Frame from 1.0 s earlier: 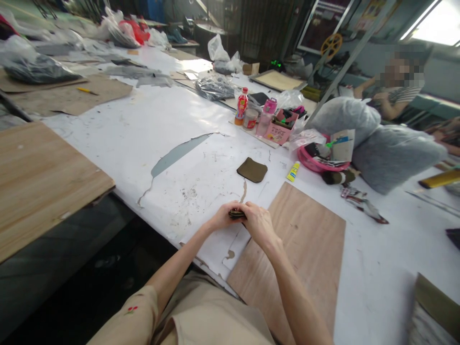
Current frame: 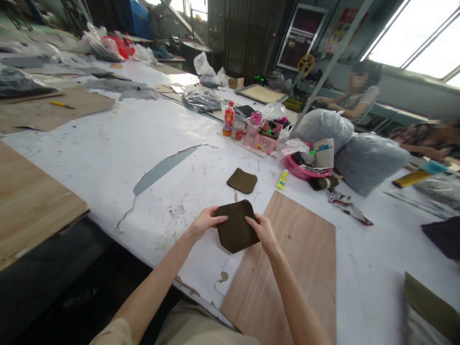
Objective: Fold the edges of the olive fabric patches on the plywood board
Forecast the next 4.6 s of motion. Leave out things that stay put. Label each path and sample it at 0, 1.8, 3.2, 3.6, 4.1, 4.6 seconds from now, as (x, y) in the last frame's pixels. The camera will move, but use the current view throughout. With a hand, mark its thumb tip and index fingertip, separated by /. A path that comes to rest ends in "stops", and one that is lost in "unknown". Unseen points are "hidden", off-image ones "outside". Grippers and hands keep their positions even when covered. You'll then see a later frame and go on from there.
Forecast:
right hand: (245, 217)/(245, 221) (302, 225)/(300, 223) outside outside unknown

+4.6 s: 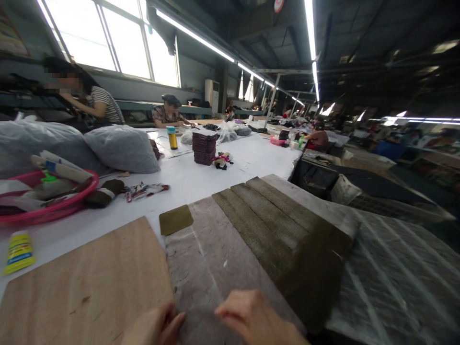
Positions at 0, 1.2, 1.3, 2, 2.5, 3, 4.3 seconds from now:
large grey felt-covered board: (255, 261) (253, 252) stops
medium strip of overlapping olive patches: (231, 206) (231, 206) (231, 206) (236, 198) (237, 195) (235, 192) (243, 201)
left hand: (185, 309)/(173, 327) (206, 266)/(205, 270) (201, 260)/(202, 265) (228, 202)/(228, 198) (230, 196)/(231, 196) (233, 203)/(230, 200) (236, 198)/(234, 197)
right hand: (222, 307)/(217, 309) (220, 192)/(220, 187) (222, 191)/(222, 187) (238, 195)/(233, 197) (238, 198)/(236, 194) (239, 195)/(237, 192) (255, 225)/(250, 216)

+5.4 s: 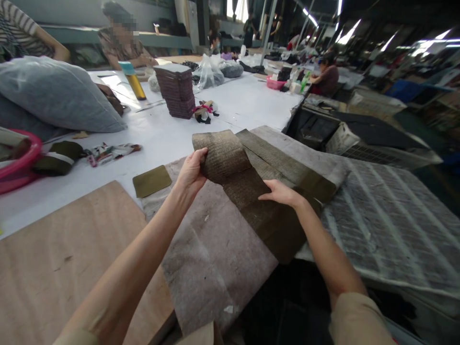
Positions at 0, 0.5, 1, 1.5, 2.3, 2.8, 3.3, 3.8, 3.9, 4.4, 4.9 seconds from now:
medium strip of overlapping olive patches: (221, 158) (221, 160) (216, 169) (211, 168) stops
left hand: (208, 149)/(209, 151) (207, 153)/(207, 152) (201, 157)/(202, 155) (198, 160)/(199, 157) stops
right hand: (257, 199)/(254, 192) (258, 200)/(263, 196) (261, 205)/(259, 202) (266, 207)/(262, 203) (279, 199)/(278, 196) (287, 218)/(286, 220) (297, 211)/(297, 213) (306, 207)/(305, 205) (310, 206)/(306, 201) (274, 207)/(274, 207) (265, 201)/(269, 188)

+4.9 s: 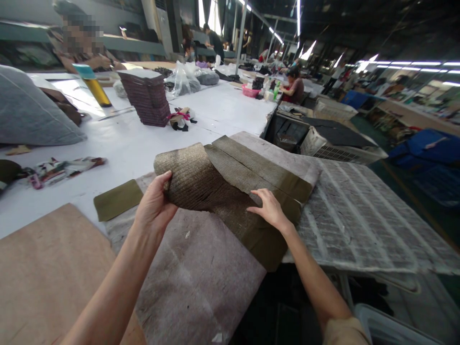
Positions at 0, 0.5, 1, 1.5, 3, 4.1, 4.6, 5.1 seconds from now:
medium strip of overlapping olive patches: (186, 176) (185, 176) (177, 176) (174, 185) (151, 187) outside outside outside
short strip of overlapping olive patches: hidden hidden hidden hidden (162, 225) outside outside outside
long strip of overlapping olive patches: (254, 229) (254, 227) (251, 225) (241, 224) (219, 228) (209, 224) (206, 222) (202, 220)
left hand: (173, 174)/(175, 166) (169, 174)/(169, 166) (159, 175)/(158, 165) (152, 188)/(154, 179) (109, 193)/(114, 178) outside outside (30, 215)/(59, 211)
right hand: (248, 208)/(251, 194) (245, 211)/(249, 208) (251, 218)/(252, 217) (255, 230)/(258, 233) (233, 229)/(225, 223) (223, 224)/(221, 217) unknown

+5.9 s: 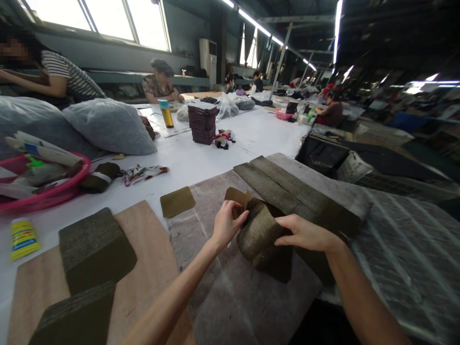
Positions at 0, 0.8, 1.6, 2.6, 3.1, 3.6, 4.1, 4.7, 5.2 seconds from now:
large grey felt-covered board: (262, 235) (262, 235) (262, 235) (262, 235) (262, 235) (262, 235) (262, 235) (250, 228) (258, 219)
long strip of overlapping olive patches: (260, 235) (267, 238) (231, 228) (166, 267) (164, 266) (162, 266) (157, 263) stops
left hand: (247, 212)/(242, 210) (256, 213)/(250, 212) (206, 200)/(206, 198) (141, 221)/(139, 219) (139, 214)/(142, 211) (152, 266)/(153, 261) (164, 284)/(166, 276) (163, 295)/(169, 283) (163, 292)/(167, 285)
right hand: (274, 244)/(271, 240) (282, 247)/(275, 241) (256, 237)/(246, 218) (174, 252)/(171, 226) (173, 252)/(163, 253) (173, 251)/(164, 250) (190, 259)/(186, 247) outside/(197, 314) (235, 323)/(219, 284)

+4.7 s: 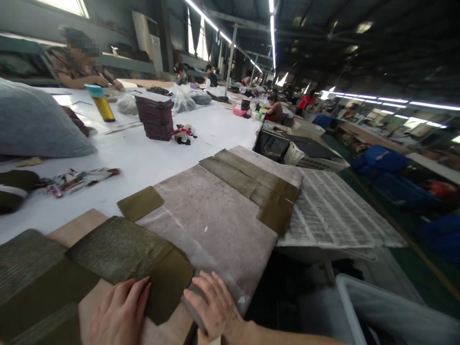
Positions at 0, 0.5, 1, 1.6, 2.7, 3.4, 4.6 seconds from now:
large grey felt-covered board: (223, 209) (229, 200) (232, 190) (217, 201) stops
short strip of overlapping olive patches: (47, 334) (47, 334) (47, 334) (47, 334) outside outside outside
left hand: (146, 291)/(149, 281) (146, 288)/(148, 282) (141, 288)/(142, 288) (135, 301)/(137, 289) outside outside outside
right hand: (192, 331)/(185, 291) (221, 284)/(202, 259) (221, 251)/(214, 241) (161, 301)/(153, 292) (158, 293)/(154, 288) outside (113, 338)/(120, 324)

